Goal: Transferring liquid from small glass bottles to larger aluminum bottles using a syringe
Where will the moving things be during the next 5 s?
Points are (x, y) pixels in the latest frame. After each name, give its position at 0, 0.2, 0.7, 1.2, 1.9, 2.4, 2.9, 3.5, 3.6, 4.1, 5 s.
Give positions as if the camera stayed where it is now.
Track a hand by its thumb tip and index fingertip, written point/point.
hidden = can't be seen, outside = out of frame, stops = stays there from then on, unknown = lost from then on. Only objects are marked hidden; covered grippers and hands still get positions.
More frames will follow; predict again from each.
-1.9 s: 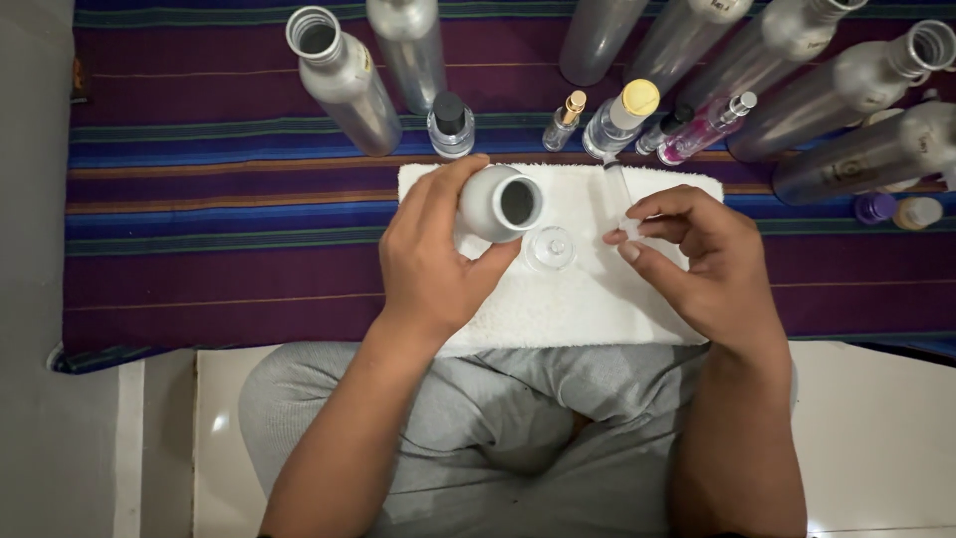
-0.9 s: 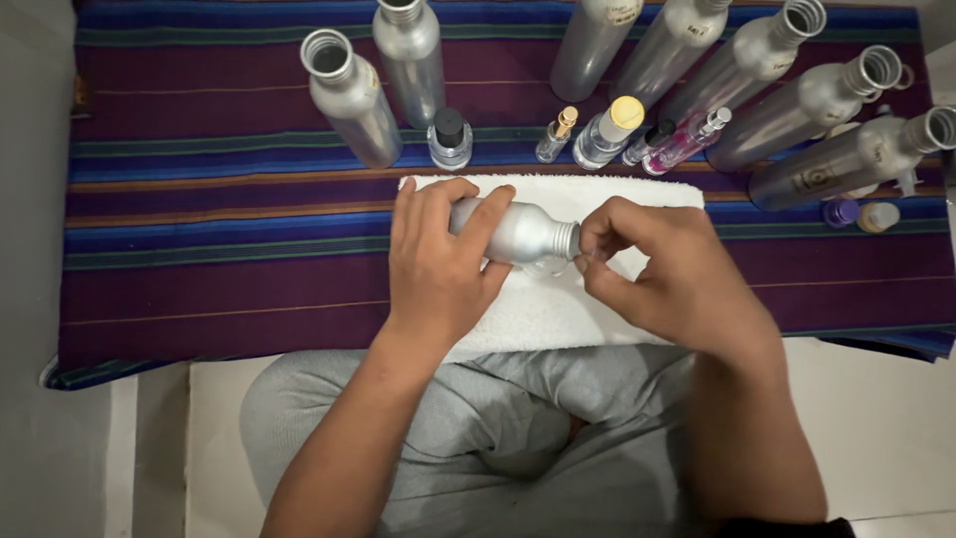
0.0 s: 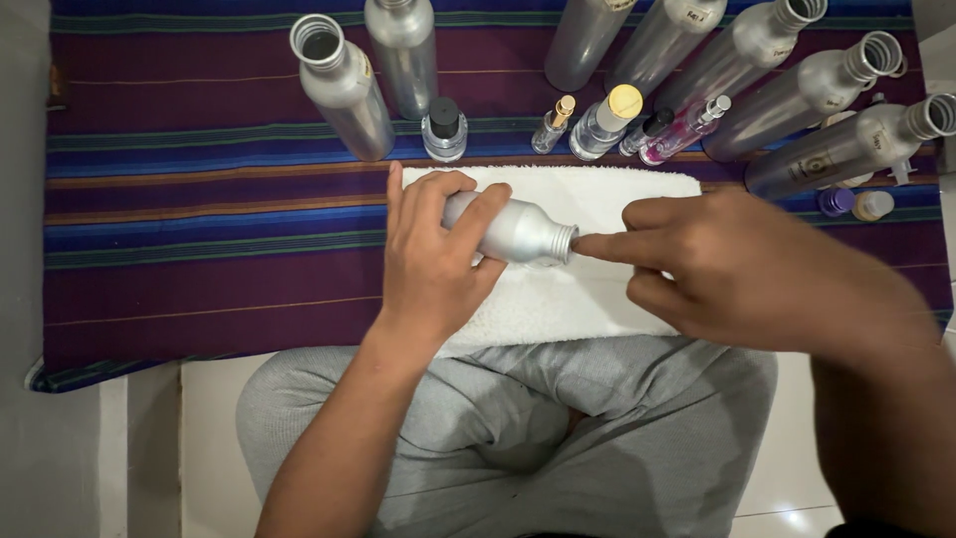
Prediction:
open aluminum bottle: (511, 229) (508, 230) (490, 211) (480, 184) (516, 144) hidden hidden (505, 56) stops
clear plastic syringe: hidden hidden (613, 219) (673, 151) (666, 144) (658, 147) (652, 154) (622, 165) (614, 189) (644, 240) (663, 232)
small clear glass bottle: (545, 252) (545, 252) (545, 252) (545, 252) (545, 252) (545, 252) (545, 252) hidden hidden hidden (527, 235)
left hand: (500, 242)/(504, 188) (502, 247)/(502, 189) (495, 228)/(483, 169) (531, 201)/(483, 144) (560, 139)/(530, 101) (562, 16)/(545, 3) outside (582, 224)/(609, 124) (589, 249)/(596, 144) (587, 286)/(619, 193) (542, 249)/(538, 205)
right hand: (652, 273)/(587, 253) (665, 279)/(584, 246) (741, 261)/(697, 222) (762, 198)/(754, 174) (733, 187)/(729, 164) (731, 187)/(724, 167) (720, 192)/(713, 169) (703, 214)/(694, 186) (699, 238)/(686, 207) (750, 315)/(645, 222) (798, 257)/(660, 213)

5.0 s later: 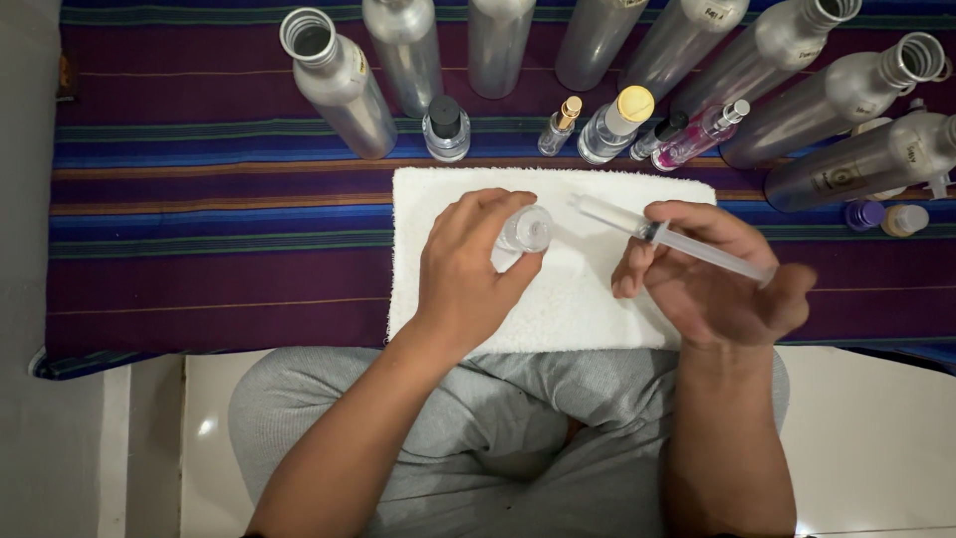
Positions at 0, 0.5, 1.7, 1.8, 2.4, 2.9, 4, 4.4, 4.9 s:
clear plastic syringe: (657, 235) (633, 238) (610, 252) (605, 252) (592, 256) (618, 253) (621, 251) (621, 251) (618, 227)
small clear glass bottle: (523, 232) (529, 229) (529, 233) (529, 234) (533, 238) (559, 265) stops
aluminum bottle with gold logo: (866, 163) (866, 163) (866, 163) (866, 163) (866, 163) (866, 163) (688, 150) (569, 169) (546, 178)
left hand: (535, 247)/(531, 201) (529, 251)/(532, 197) (530, 250)/(540, 201) (530, 250)/(543, 202) (533, 255)/(545, 205) (579, 289)/(564, 235) (533, 221)/(522, 170) (563, 234)/(528, 143) (547, 229)/(528, 147)
right hand: (801, 269)/(656, 214) (775, 245)/(629, 221) (682, 268)/(625, 238) (672, 268)/(623, 241) (635, 277)/(622, 256) (618, 307)/(609, 261) (636, 185)/(830, 87) (620, 210)/(649, 151) (623, 268)/(620, 235)

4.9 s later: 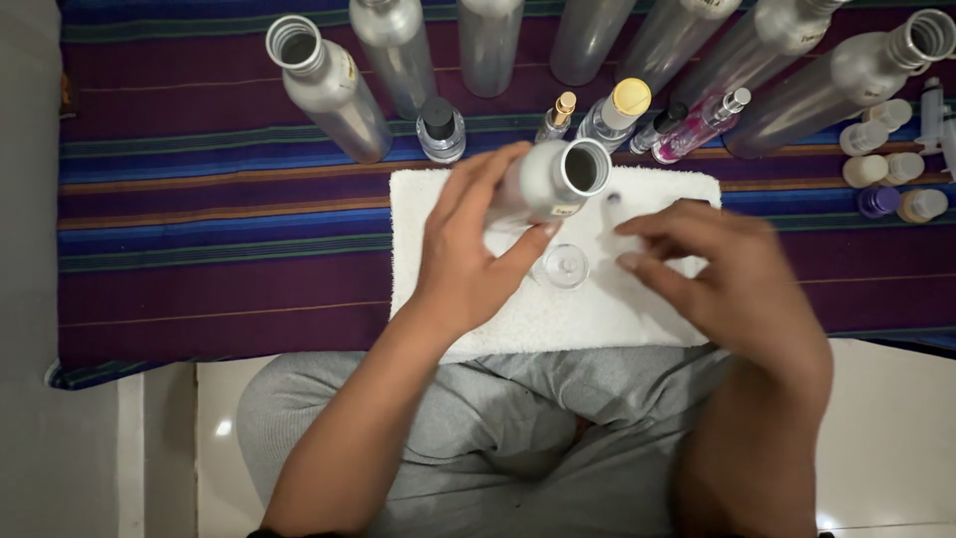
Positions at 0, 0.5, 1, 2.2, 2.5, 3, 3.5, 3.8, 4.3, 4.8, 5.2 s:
clear plastic syringe: (620, 227) (645, 218) (599, 244) (644, 219) (652, 229) (645, 167) (637, 190) (604, 225) (604, 241) (617, 280) (628, 271)
aluminum bottle with gold logo: (547, 179) (512, 211) (523, 223) (510, 210) (503, 204) (470, 185) stops
left hand: (547, 231)/(525, 150) (501, 238)/(491, 173) (498, 245)/(497, 177) (493, 231)/(485, 169) (496, 228)/(483, 166) (513, 216)/(453, 144) (586, 290)/(555, 230) (570, 277)/(561, 204) (564, 282)/(556, 211) (579, 308)/(573, 228) (583, 311)/(536, 204)
right hand: (626, 269)/(622, 235) (693, 245)/(735, 213) (625, 267)/(612, 247) (760, 263)/(738, 213) (761, 259)/(751, 225) (736, 200)/(740, 177) (720, 222)/(725, 194) (690, 248)/(690, 220) (691, 274)/(688, 236) (750, 327)/(631, 245) (738, 323)/(635, 245)

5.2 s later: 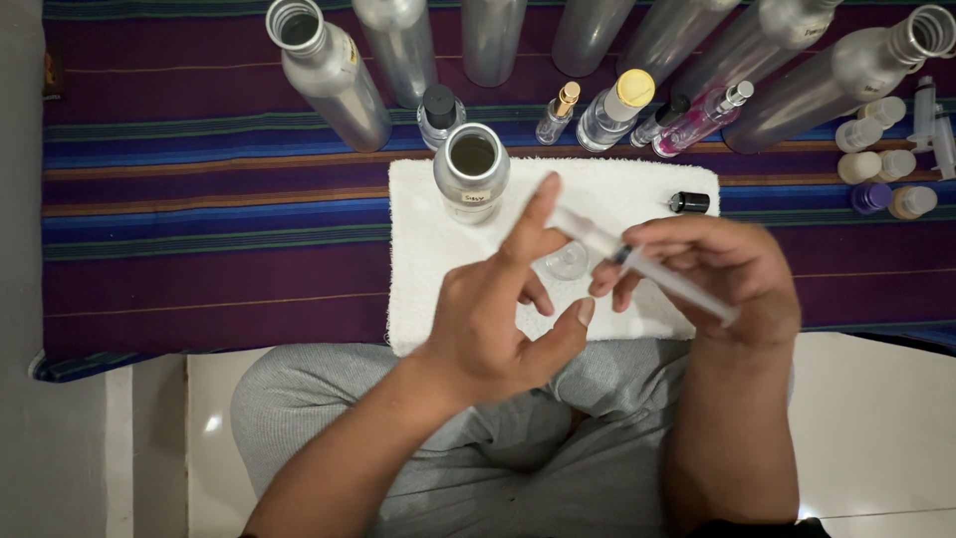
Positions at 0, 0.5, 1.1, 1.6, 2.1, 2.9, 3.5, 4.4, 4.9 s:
clear plastic syringe: (630, 259) (700, 205) (677, 247) (673, 255) (655, 258) (619, 223) (604, 227) stops
aluminum bottle with gold logo: (472, 173) (472, 173) (472, 173) (472, 173) (472, 173) (472, 173) (477, 168) outside (931, 180)
left hand: (584, 299)/(540, 188) (572, 273)/(564, 223) (560, 271)/(568, 214) (558, 272)/(571, 214) (562, 266)/(574, 216) (579, 276)/(557, 211) (509, 212)/(449, 148) (565, 263)/(544, 176) (552, 218)/(536, 157)
right hand: (741, 310)/(636, 233) (889, 222)/(700, 191) (859, 227)/(679, 231) (828, 234)/(667, 236) (734, 254)/(670, 244) (621, 267)/(625, 240) (630, 221)/(638, 187) outside outside

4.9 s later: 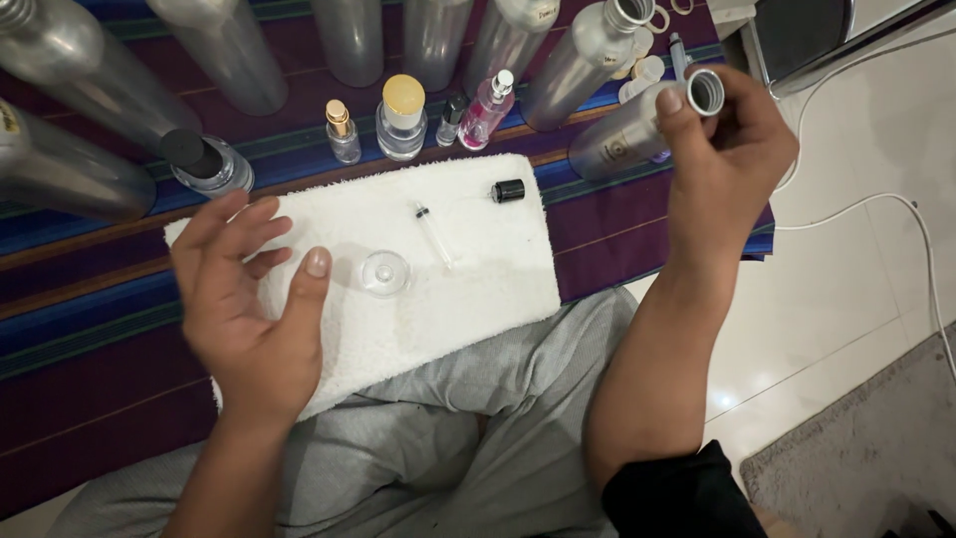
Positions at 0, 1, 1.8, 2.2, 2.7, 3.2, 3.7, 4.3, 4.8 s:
clear plastic syringe: (433, 236) (433, 236) (438, 240) (441, 242) (448, 217) (421, 253) (416, 232) (408, 207) (448, 202)
small clear glass bottle: (382, 273) (361, 284) (361, 299) stops
aluminum bottle with gold logo: (639, 130) (597, 126) stops
aluminum bottle with small label: (580, 66) (620, 47) (357, 209) (344, 218) (306, 252) (311, 259) (326, 263) (298, 250) (295, 252)
left hand: (325, 262)/(273, 209) (380, 313)/(362, 255) (352, 276)/(284, 198) (342, 272)/(274, 205) (302, 295)/(225, 227) (302, 289)/(236, 227) (306, 300)/(261, 240) (293, 294)/(233, 230) (298, 296)/(238, 232)
right hand: (668, 94)/(691, 74) (610, 66)/(628, 61) (317, 249)/(293, 160) (449, 307)/(417, 275) (464, 244)/(454, 211) (442, 294)/(425, 262) (411, 279)/(370, 264) (470, 240)/(394, 221) (536, 235)/(468, 224)

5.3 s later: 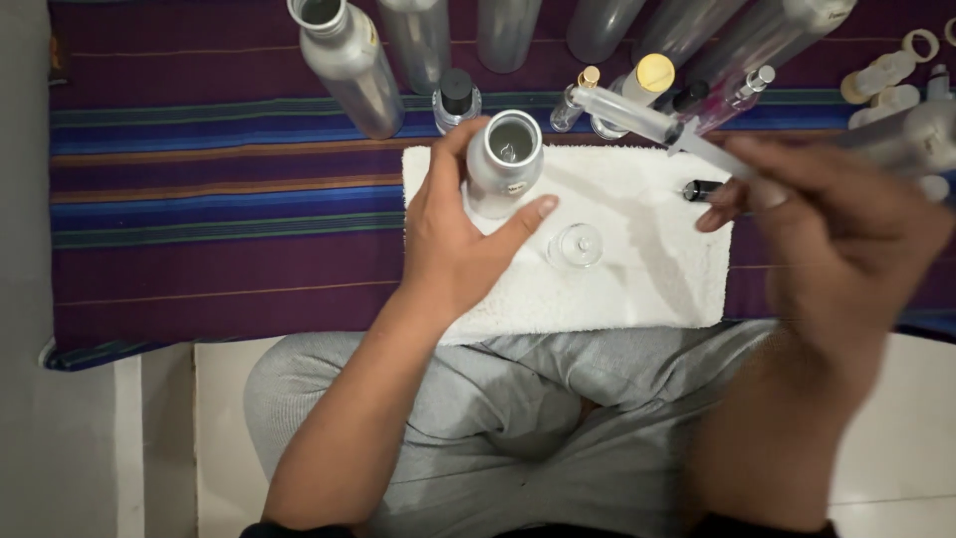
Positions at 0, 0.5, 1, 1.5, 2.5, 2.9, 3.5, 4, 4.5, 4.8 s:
clear plastic syringe: (660, 129) (638, 194) (639, 224) (658, 256) (706, 255) (700, 254) (685, 255) (692, 228) (608, 214) (606, 210)
left hand: (546, 206)/(482, 126) (613, 270)/(603, 194) (598, 272)/(607, 199) (614, 295)/(620, 224) (581, 264)/(580, 208) (578, 264)/(580, 211) (579, 264)/(583, 215) (588, 260)/(579, 210) (567, 233)/(458, 179) (545, 196)/(489, 131)
right hand: (757, 186)/(761, 141) (722, 267)/(713, 213) (725, 290)/(711, 241) (794, 331)/(655, 233) (900, 242)/(697, 241) (864, 237)/(688, 238) (770, 248)/(692, 241) (769, 241)/(728, 222) (631, 252)/(615, 196) (640, 212)/(643, 171)

